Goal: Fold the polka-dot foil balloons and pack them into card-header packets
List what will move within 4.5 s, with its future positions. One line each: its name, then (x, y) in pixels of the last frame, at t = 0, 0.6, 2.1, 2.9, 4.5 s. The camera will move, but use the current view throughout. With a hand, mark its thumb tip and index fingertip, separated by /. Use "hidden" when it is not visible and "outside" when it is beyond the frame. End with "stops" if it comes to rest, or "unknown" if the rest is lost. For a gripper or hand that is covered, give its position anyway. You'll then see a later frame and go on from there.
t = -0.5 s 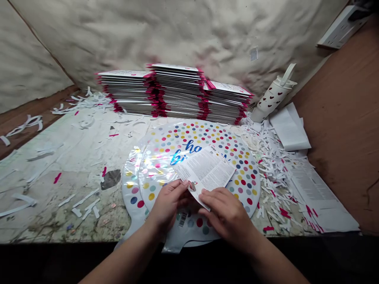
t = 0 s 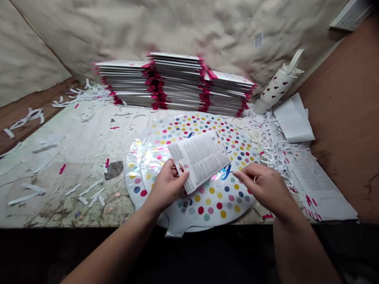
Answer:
white and pink card packet: (199, 160) (237, 159) hidden (182, 54) (182, 54)
polka-dot foil birthday balloon: (201, 185) (201, 185) (201, 185) (201, 163) (197, 136)
left hand: (193, 171)/(187, 161) (192, 173)/(194, 147) unknown
right hand: (237, 175)/(241, 184) (277, 148)/(272, 140) (252, 192)/(247, 185) (229, 213)/(217, 210) (245, 140)/(243, 147)

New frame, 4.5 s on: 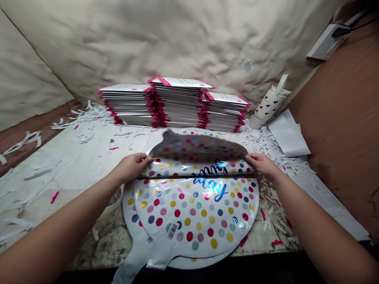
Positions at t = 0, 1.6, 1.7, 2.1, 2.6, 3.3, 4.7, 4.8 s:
polka-dot foil birthday balloon: (198, 156) (177, 153) (172, 154) (174, 150) (243, 117) (199, 199) (198, 184) (192, 185)
left hand: (152, 159)/(150, 164) (196, 196)/(196, 189) (181, 199)/(183, 198) (137, 172)/(137, 177) (166, 198)/(164, 175) (191, 150)/(182, 143) (175, 179)/(178, 164) (206, 218)/(202, 190)
right hand: (245, 158)/(244, 165) (148, 198)/(135, 175) (161, 190)/(147, 167) (156, 179)/(158, 175) (267, 140)/(260, 128) (224, 225)/(210, 217) (225, 171)/(229, 182) (227, 171)/(228, 180)

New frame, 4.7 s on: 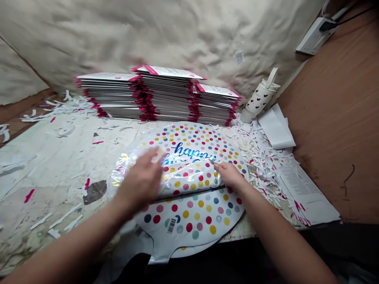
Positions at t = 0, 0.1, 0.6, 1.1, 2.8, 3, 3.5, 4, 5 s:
polka-dot foil birthday balloon: (188, 177) (182, 179) (182, 180) (198, 203) (198, 171) (195, 174) (189, 220) (203, 203) (233, 191)
white and pink card packet: (303, 188) (303, 188) (303, 188) (303, 188) (303, 188) (303, 188) (308, 162) (205, 173) (177, 206)
left hand: (163, 172)/(166, 157) (194, 208)/(192, 182) (197, 212)/(189, 185) (185, 214)/(204, 202) (194, 170)/(186, 173) (189, 164)/(189, 164) (165, 205)/(181, 192) (187, 183)/(197, 179) (214, 198)/(213, 195)
right hand: (215, 163)/(218, 174) (216, 164)/(218, 172) (221, 182)/(213, 178) (219, 202)/(221, 177) (210, 175)/(213, 156) (279, 179)/(292, 168) (310, 179)/(304, 163) (220, 210)/(208, 195) (235, 189)/(230, 185)

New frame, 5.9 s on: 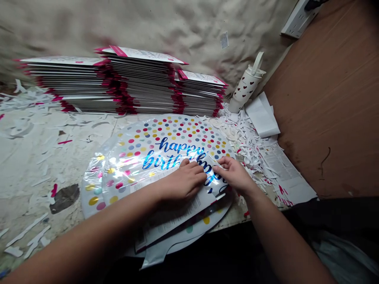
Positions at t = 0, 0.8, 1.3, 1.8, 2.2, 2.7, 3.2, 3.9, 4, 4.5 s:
white and pink card packet: (172, 205) (206, 152) (190, 190) (196, 206) (196, 207) (188, 184) (187, 161) (175, 183) (176, 182) (175, 173)
left hand: (202, 185)/(201, 187) (191, 172)/(181, 137) (179, 180)/(182, 168) (186, 197)/(182, 221) (187, 196)/(185, 221) (179, 189)/(181, 210) (171, 179)/(155, 137) (176, 235)/(179, 215) (179, 234)/(181, 212) (177, 197)/(169, 197)
right hand: (215, 167)/(219, 167) (213, 172)/(210, 153) (213, 165)/(210, 154) (190, 193)/(183, 194) (194, 188)/(185, 187) (215, 180)/(220, 150) (202, 166)/(198, 154) (196, 218)/(188, 207) (197, 216)/(189, 206) (196, 192)/(194, 186)

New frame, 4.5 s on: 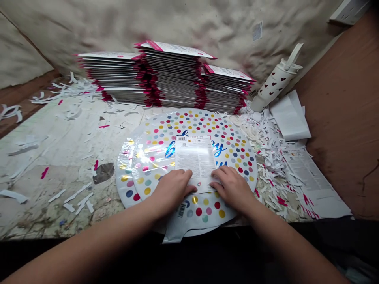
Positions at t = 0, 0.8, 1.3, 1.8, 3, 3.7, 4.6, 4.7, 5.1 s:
white and pink card packet: (195, 163) (202, 163) (202, 162) (239, 159) (173, 45) stops
polka-dot foil birthday balloon: (195, 162) (195, 162) (195, 162) (195, 162) (195, 162) (194, 163) (189, 164) (191, 165) (196, 152)
left hand: (195, 186)/(188, 185) (184, 174)/(186, 174) (185, 172)/(187, 171) (201, 166)/(215, 141) unknown
right hand: (213, 184)/(211, 178) (208, 198)/(198, 190) (210, 182)/(210, 188) (269, 156)/(268, 139) (222, 216)/(208, 206) (210, 216)/(211, 208) (251, 185)/(237, 173) (253, 185)/(237, 177) (248, 156)/(245, 160)

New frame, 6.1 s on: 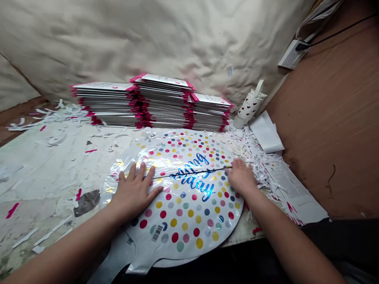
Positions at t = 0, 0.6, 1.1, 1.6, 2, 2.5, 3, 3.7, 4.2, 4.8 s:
polka-dot foil birthday balloon: (175, 156) (167, 156) (161, 154) (186, 135) (175, 198) (178, 203) (180, 187) (185, 191) (196, 218) (187, 187)
left hand: (163, 186)/(156, 167) (198, 192)/(190, 171) (128, 189)/(140, 183) (147, 203)/(143, 177) (107, 158)/(105, 146) (199, 199)/(206, 182) (172, 203)/(177, 183) (174, 206)/(181, 189) (176, 222)/(192, 211) (181, 204)/(176, 194)
right hand: (221, 170)/(225, 160) (175, 156)/(186, 129) (153, 186)/(147, 174) (193, 136)/(189, 137) (203, 214)/(193, 212) (216, 220)/(209, 224) (206, 177)/(208, 185) (206, 225)/(191, 222) (211, 220)/(200, 220) (185, 186)/(188, 170)

